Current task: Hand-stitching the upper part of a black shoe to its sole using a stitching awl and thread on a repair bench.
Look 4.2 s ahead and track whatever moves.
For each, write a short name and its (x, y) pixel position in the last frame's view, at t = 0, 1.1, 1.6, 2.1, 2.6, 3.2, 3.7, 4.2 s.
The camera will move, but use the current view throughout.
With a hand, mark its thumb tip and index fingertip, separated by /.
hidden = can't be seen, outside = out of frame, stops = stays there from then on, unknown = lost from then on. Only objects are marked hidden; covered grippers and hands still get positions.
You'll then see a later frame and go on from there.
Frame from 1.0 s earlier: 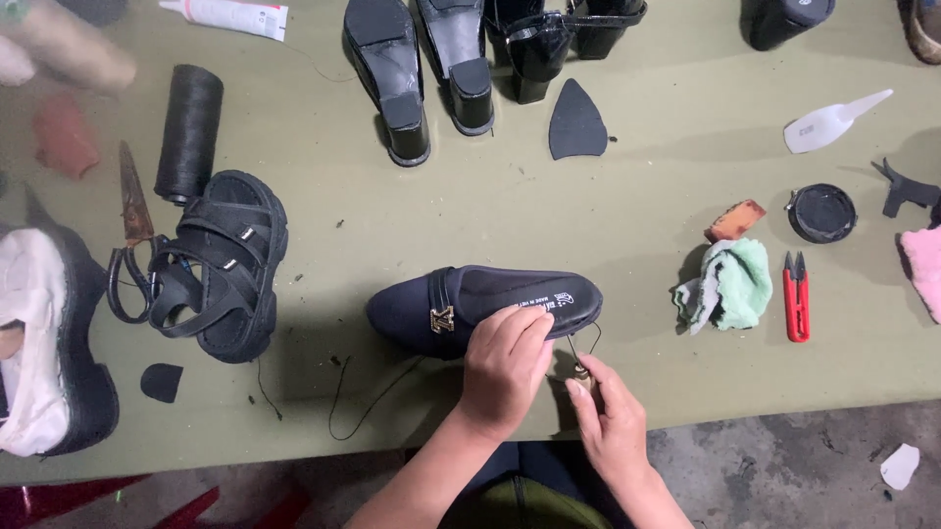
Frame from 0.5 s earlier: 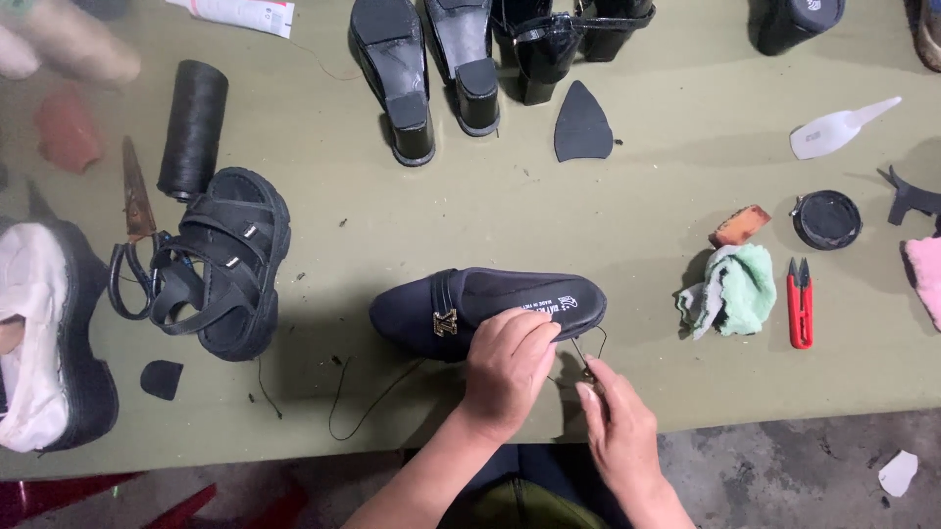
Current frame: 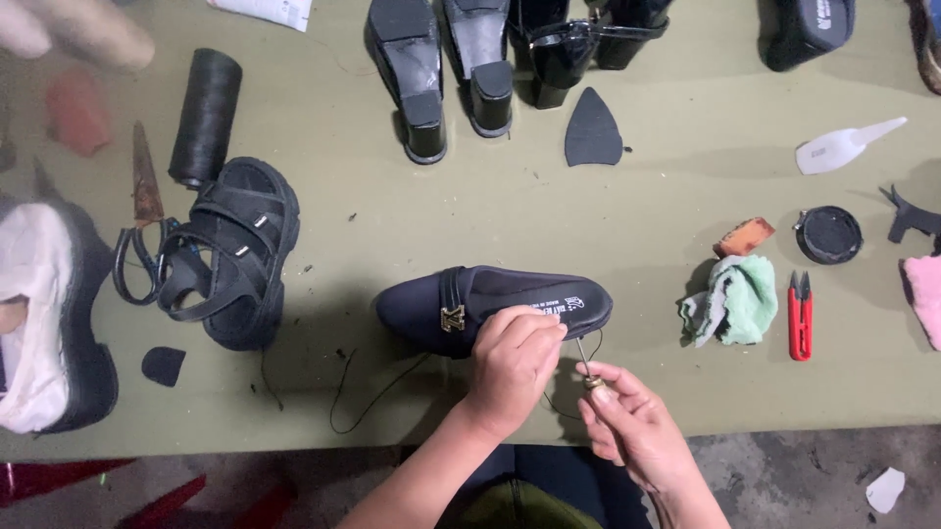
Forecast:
stitching awl with wooden handle: (594, 384) (597, 372) (600, 365) (593, 367) (589, 372) (588, 380) (587, 395) (589, 387)
left hand: (558, 327)/(564, 331) (557, 324)/(561, 328) (555, 324)/(564, 325) (552, 326)/(562, 325) (551, 330)/(561, 333) (550, 339)/(554, 321) (547, 348)/(548, 353) (547, 343)/(556, 335)
right hand: (596, 394)/(579, 369) (593, 382)/(581, 359) (594, 380)/(599, 350) (586, 379)/(595, 351) (582, 383)/(582, 358) (581, 389)/(577, 365) (585, 402)/(570, 380) (580, 399)/(583, 372)

